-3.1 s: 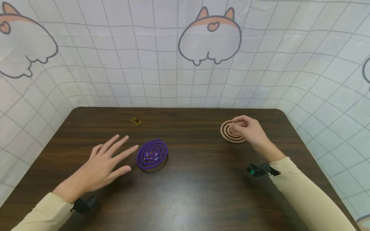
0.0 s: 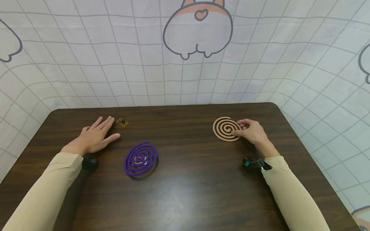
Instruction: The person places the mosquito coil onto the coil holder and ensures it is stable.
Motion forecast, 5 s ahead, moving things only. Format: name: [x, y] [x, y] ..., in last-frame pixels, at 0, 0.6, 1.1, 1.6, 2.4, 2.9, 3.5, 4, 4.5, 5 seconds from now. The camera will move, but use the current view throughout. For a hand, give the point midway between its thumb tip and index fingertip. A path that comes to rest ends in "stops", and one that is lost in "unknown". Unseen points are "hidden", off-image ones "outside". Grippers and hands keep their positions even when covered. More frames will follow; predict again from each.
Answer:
small square brass coil holder: [123, 123] [124, 123] [125, 124] [125, 123] [125, 123] [125, 123] [125, 123] [126, 123] [128, 123] [131, 123]
left hand: [120, 126] [125, 128] stops
right hand: [232, 128] [232, 128] [232, 128] [232, 127] [230, 128] [231, 127] [230, 126] [229, 124] [228, 125] [224, 124]

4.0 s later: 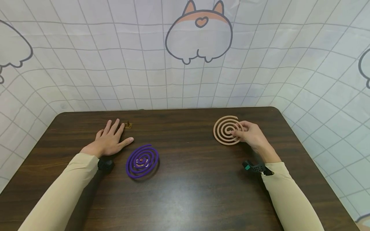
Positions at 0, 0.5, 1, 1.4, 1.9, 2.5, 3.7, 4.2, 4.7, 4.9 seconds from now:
tan spiral mosquito coil: [228, 130] [227, 131] [224, 129] [220, 127] [210, 124] [203, 122] [197, 118] [193, 117] [188, 117] [186, 115]
small square brass coil holder: [129, 125] [130, 125] [134, 125] [136, 125] [139, 124] hidden hidden [148, 124] stops
right hand: [230, 128] [229, 128] [225, 127] [221, 125] [212, 122] [205, 120] [196, 114] [193, 113] [191, 113] [188, 111]

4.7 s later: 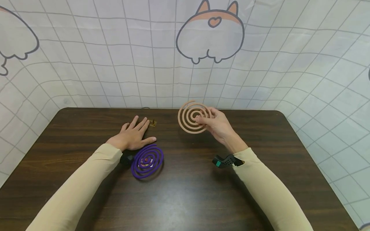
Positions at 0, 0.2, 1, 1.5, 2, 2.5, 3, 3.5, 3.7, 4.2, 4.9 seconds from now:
tan spiral mosquito coil: [194, 117] [192, 116] [177, 112] [170, 111] [166, 111] [161, 113] [158, 113] [156, 115] [155, 116] [154, 118] [151, 120]
right hand: [197, 114] [195, 112] [180, 108] [173, 106] [168, 108] [165, 111] [161, 112] [159, 112] [159, 113] [158, 116] [155, 117]

